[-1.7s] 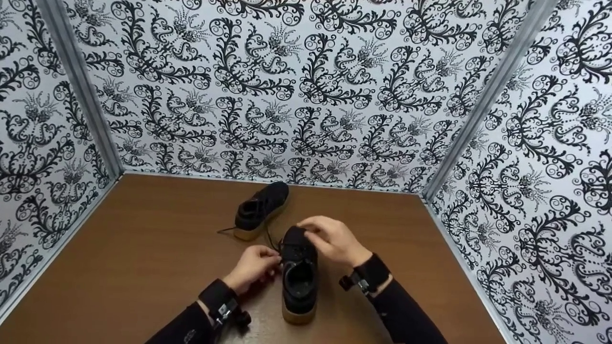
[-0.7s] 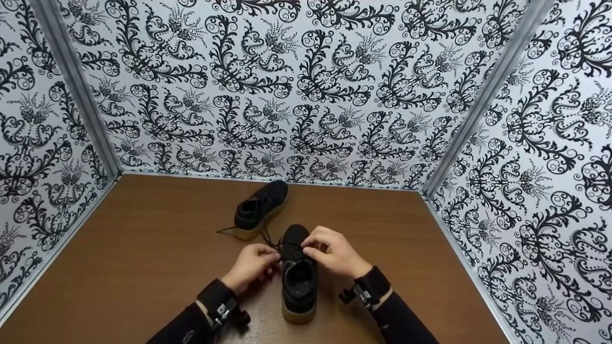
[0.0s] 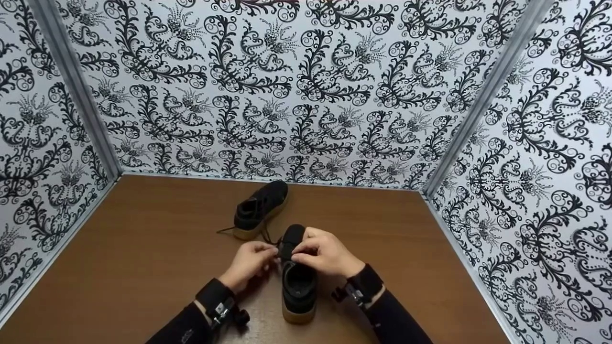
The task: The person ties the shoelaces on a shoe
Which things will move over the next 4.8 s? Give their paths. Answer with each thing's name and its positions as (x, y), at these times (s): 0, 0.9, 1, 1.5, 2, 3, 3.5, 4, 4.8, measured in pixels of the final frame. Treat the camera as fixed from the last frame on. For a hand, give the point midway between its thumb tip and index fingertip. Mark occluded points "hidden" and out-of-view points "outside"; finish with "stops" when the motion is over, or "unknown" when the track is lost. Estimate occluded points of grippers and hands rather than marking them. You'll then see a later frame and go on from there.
left hand: (280, 253) (280, 250) (281, 250) (278, 250) (274, 245) (275, 250) (272, 255) (270, 261) (269, 262)

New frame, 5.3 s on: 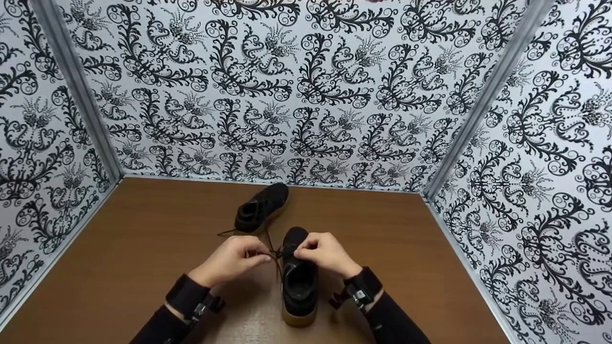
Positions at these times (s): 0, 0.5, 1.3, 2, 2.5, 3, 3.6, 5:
black shoelace: (282, 254) (283, 253) (285, 255) (289, 257) (292, 256) (289, 256) (293, 255) (298, 260)
left hand: (272, 262) (273, 257) (277, 262) (288, 269) (294, 269) (286, 256) (292, 253) (296, 255)
right hand: (296, 256) (297, 256) (297, 256) (297, 256) (297, 256) (296, 256) (297, 255) (304, 279)

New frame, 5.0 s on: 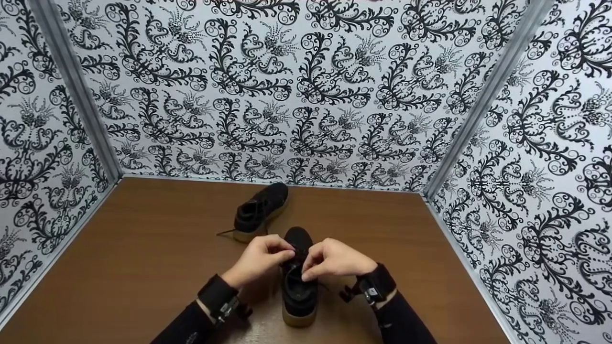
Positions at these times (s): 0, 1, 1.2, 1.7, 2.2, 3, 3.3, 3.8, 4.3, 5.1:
black shoelace: (298, 260) (304, 262) (305, 262) (308, 263) (310, 263) (312, 261) (310, 263) (310, 262) (310, 259) (306, 257)
left hand: (296, 256) (296, 260) (296, 262) (295, 269) stops
right hand: (303, 280) (319, 269) (322, 269) (326, 266) (330, 267) (337, 264) (328, 268) (328, 268) (324, 262) (316, 255)

